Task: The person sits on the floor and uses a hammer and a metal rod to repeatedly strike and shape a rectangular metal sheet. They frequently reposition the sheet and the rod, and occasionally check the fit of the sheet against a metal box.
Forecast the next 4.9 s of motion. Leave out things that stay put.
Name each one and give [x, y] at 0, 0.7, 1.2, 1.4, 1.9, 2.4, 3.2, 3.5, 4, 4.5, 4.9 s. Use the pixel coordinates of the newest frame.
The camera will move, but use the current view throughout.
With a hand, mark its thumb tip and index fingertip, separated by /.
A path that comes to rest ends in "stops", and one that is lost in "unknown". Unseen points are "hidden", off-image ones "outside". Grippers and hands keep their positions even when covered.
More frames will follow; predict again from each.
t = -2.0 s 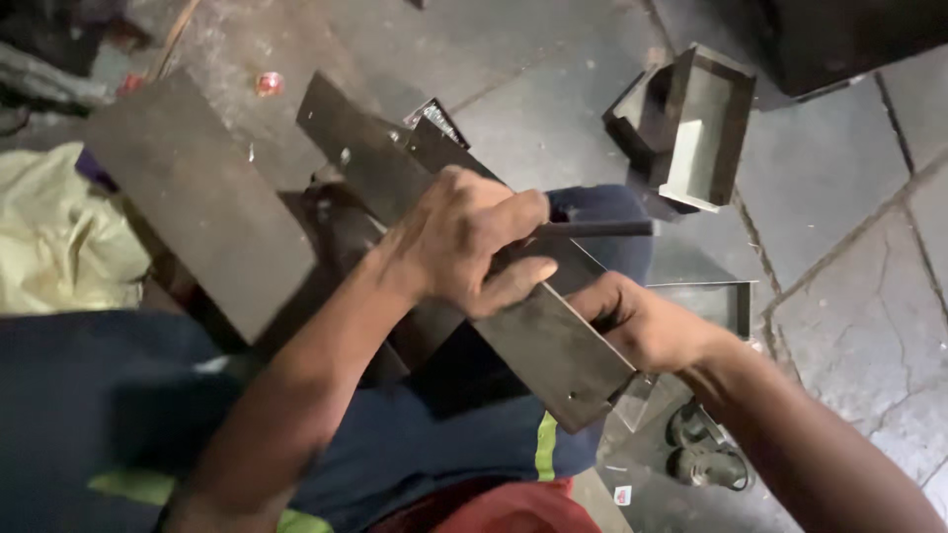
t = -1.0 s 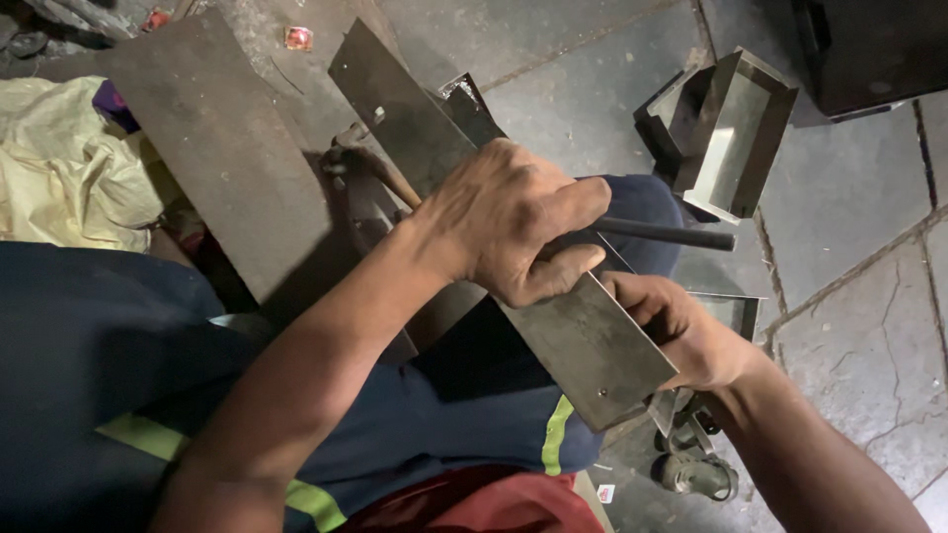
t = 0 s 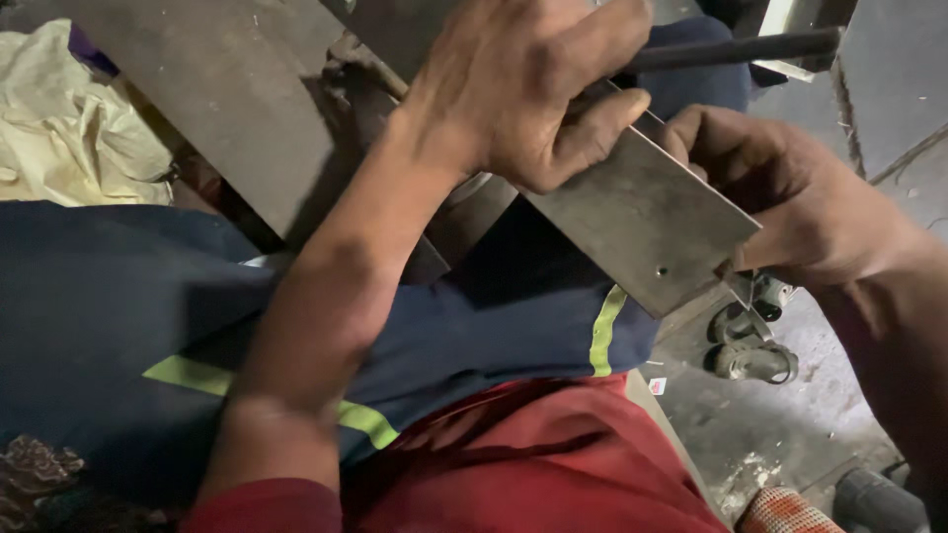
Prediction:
dark metal rod: [718, 52] [713, 67] [714, 85] [713, 83] [711, 81] [703, 82] outside outside outside [190, 56] [134, 32]
folded sheet-metal tray: [541, 126] [524, 124] [519, 126] [520, 121] [515, 128] [514, 131] [516, 111] [522, 40] outside [320, 93] [317, 116]
left hand: [620, 101]/[600, 62] [621, 107]/[586, 75] [632, 117]/[590, 83] [632, 118]/[587, 85] [629, 119]/[582, 88] [627, 118]/[578, 91] [624, 11]/[565, 22] outside outside [253, 18]/[255, 56] [213, 39]/[197, 66]
right hand: [709, 272]/[674, 203] [713, 271]/[660, 211] [692, 280]/[644, 213] [688, 281]/[640, 209] [696, 290]/[631, 191] [693, 295]/[629, 192] [788, 159]/outside outside outside outside outside

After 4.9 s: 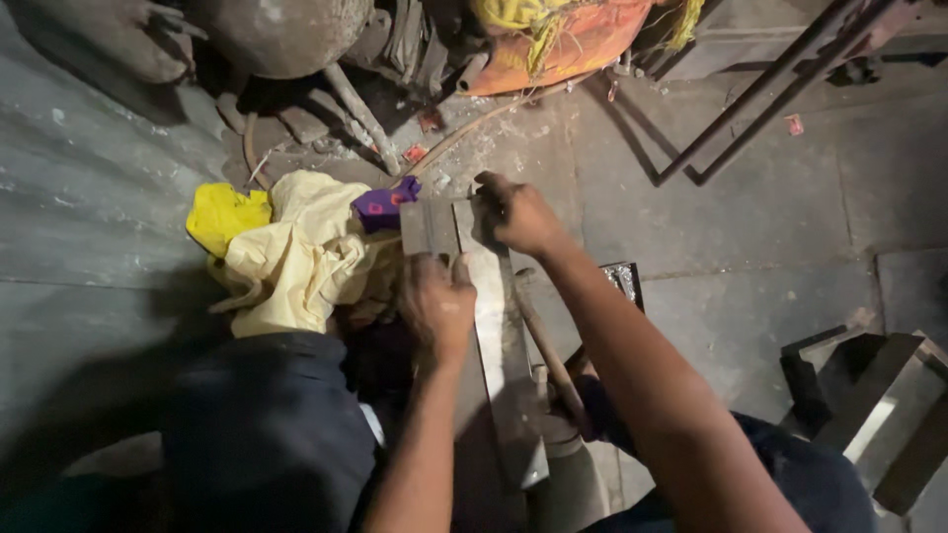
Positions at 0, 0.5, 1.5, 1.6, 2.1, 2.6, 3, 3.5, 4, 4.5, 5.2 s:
wooden-handled hammer: [548, 352] [539, 337] [530, 222] [530, 220] [564, 191] [618, 161] [559, 244] [558, 381] [555, 373] stops
dark metal rod: [430, 240] [516, 298] [516, 288] [515, 286] [521, 286] [515, 284] [514, 298] [510, 276] [416, 214] [388, 222] [421, 255]
folded sheet-metal tray: [499, 341] [486, 337] [488, 332] [487, 329] [489, 329] [482, 330] [486, 342] [489, 338] [520, 284] [784, 383] outside
left hand: [470, 266]/[449, 273] [498, 287]/[485, 286] [493, 285]/[480, 277] [493, 284]/[480, 278] [488, 294]/[478, 268] [485, 291]/[476, 268] [489, 290]/[480, 284] [489, 282]/[482, 274] [432, 225]/[432, 219] [404, 220]/[397, 224] [454, 258]/[434, 253]
right hand: [487, 211]/[480, 177] [521, 320]/[542, 299] [544, 265]/[558, 259] [543, 263]/[558, 256] [589, 241]/[586, 250] [601, 245]/[620, 197] [575, 280]/[578, 289] [541, 332]/[550, 325] [522, 357]/[566, 305] [919, 423]/[918, 407] outside

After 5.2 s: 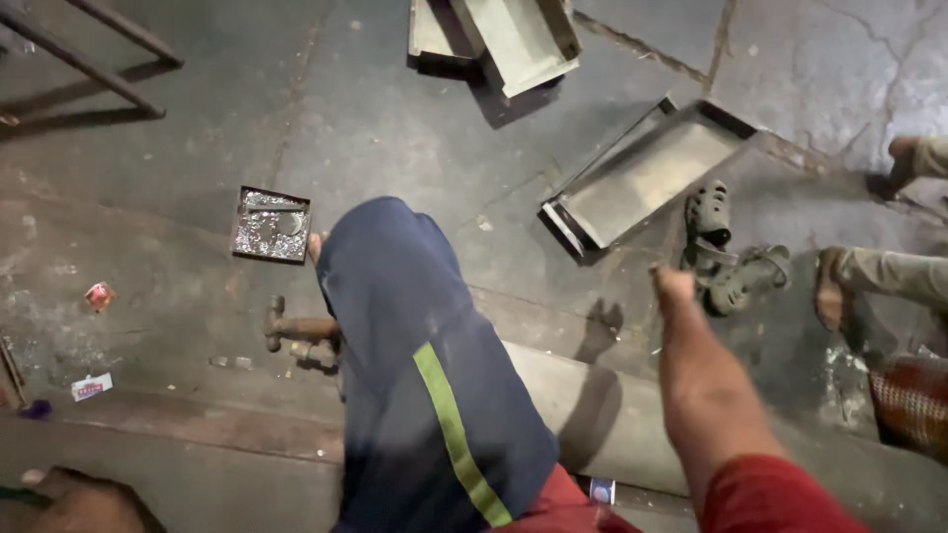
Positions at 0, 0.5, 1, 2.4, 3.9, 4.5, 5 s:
dark metal rod: [18, 495] [30, 477] [42, 460] outside outside outside outside
folded sheet-metal tray: [515, 37] [515, 37] outside [24, 513] [101, 453] [145, 431] [139, 438]
right hand: [657, 248]/[665, 260] [515, 139]/[523, 133] [501, 90]/[508, 76] [45, 485]/outside [160, 491]/[132, 410] [193, 399]/[201, 348] [323, 349]/[331, 316]

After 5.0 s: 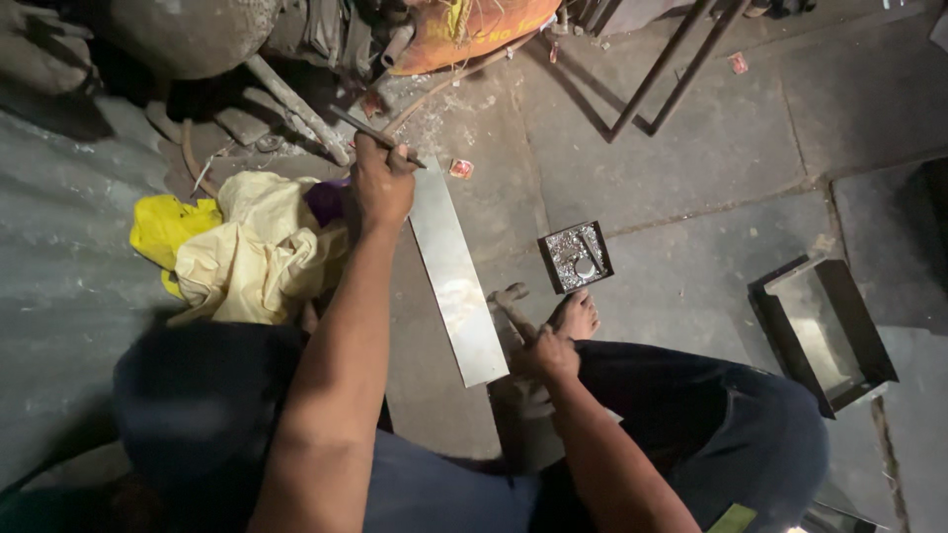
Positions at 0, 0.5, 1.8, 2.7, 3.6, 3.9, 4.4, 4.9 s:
wooden-handled hammer: [527, 333] [530, 325] [503, 161] [552, 274] [527, 271] stops
dark metal rod: [378, 136] [414, 128] [430, 135] [363, 196] [325, 182] [338, 179] [332, 182] [437, 189]
folded sheet-metal tray: [452, 274] [455, 269] [456, 259] [455, 282] [427, 282] [427, 282] [427, 282] [452, 306]
left hand: [402, 147]/[386, 142] [425, 154]/[413, 148] [421, 155]/[422, 140] [416, 186]/[414, 177] [372, 175]/[365, 179] [379, 171]/[368, 177] [374, 174]/[376, 184] [448, 217]/[446, 213]
right hand: [518, 345]/[537, 334] [527, 340]/[540, 335] [509, 233]/[513, 244] [537, 279]/[545, 285] [570, 250]/[572, 248] [559, 248]/[562, 245] [556, 226]/[558, 227] [470, 216]/[461, 216]

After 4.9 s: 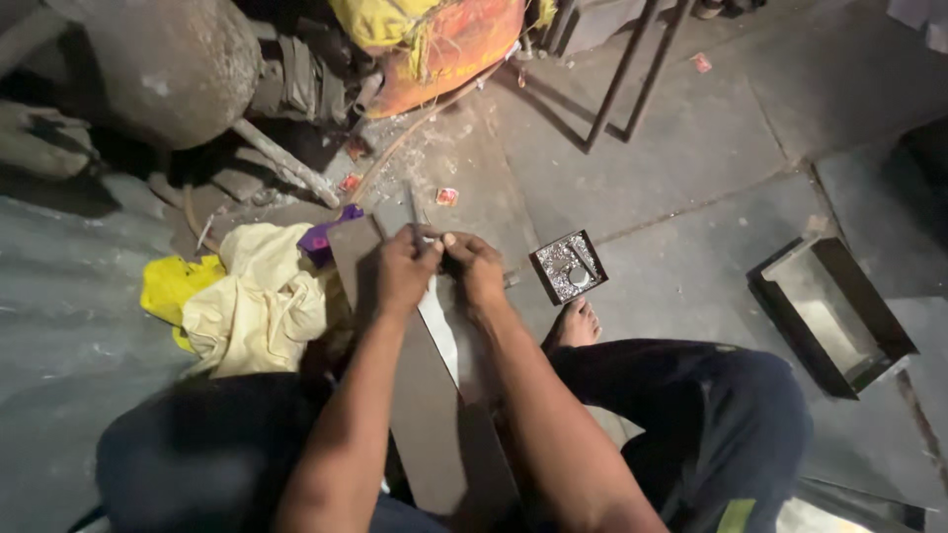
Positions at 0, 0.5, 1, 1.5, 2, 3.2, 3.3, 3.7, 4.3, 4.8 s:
dark metal rod: [415, 215] [411, 223] [351, 226] [465, 151] [407, 167] [395, 174] [398, 171] [387, 217] [389, 210] [312, 214]
folded sheet-metal tray: [447, 326] [453, 316] [446, 276] [532, 286] [500, 290] [488, 283] [488, 283] [487, 277] [485, 274] [492, 268]
left hand: [429, 240]/[427, 236] [429, 244]/[428, 244] [372, 230]/[376, 226] [488, 210]/[504, 189] [460, 209]/[488, 203] [459, 207]/[473, 203] [460, 205]/[471, 204] [456, 214]/[472, 199] [463, 208]/[471, 191] [371, 205]/[364, 197]
right hand: [450, 236]/[443, 237] [445, 241]/[446, 242] [427, 297]/[469, 229] [528, 353]/[589, 269] [517, 371]/[567, 283] [513, 367]/[548, 276] [513, 367]/[548, 276] [510, 363]/[543, 274] [510, 363]/[541, 273] [477, 301]/[516, 233]

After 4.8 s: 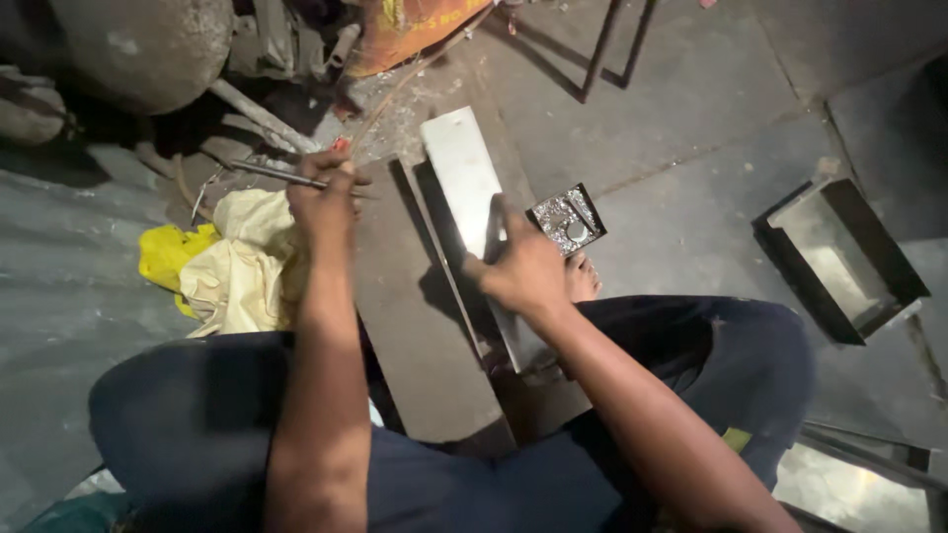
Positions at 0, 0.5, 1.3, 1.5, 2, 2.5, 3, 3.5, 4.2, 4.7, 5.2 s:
wooden-handled hammer: [498, 253] [498, 253] [498, 253] [498, 253] [498, 253] [502, 269] [511, 251] [427, 150] [430, 315] [424, 374] [424, 374]
dark metal rod: [293, 178] [322, 140] [340, 112] [351, 113] [345, 131] [351, 130] [364, 124] [375, 135] [359, 132] [287, 133] [367, 231]
folded sheet-metal tray: [481, 230] [423, 248] [418, 237] [414, 233] [419, 225] [419, 251] [429, 252] [433, 254] [422, 249] [409, 245] [458, 225]
left hand: [354, 167]/[346, 159] [345, 122]/[349, 135] [376, 105]/[365, 123] [388, 104]/[374, 122] [372, 106]/[364, 118] [377, 122]/[367, 131] [383, 120]/[374, 125] [391, 125]/[378, 129] [382, 126]/[370, 135] [338, 132]/[335, 158] [383, 241]/[363, 255]
right hand: [465, 261]/[504, 191] [405, 269]/[440, 205] [404, 262]/[436, 203] [403, 261]/[435, 201] [409, 252]/[439, 200] [470, 241]/[489, 223] [509, 272]/[520, 278] [443, 199]/[454, 174] [451, 366]/[452, 304] [411, 306]/[448, 242] [448, 264]/[493, 216]

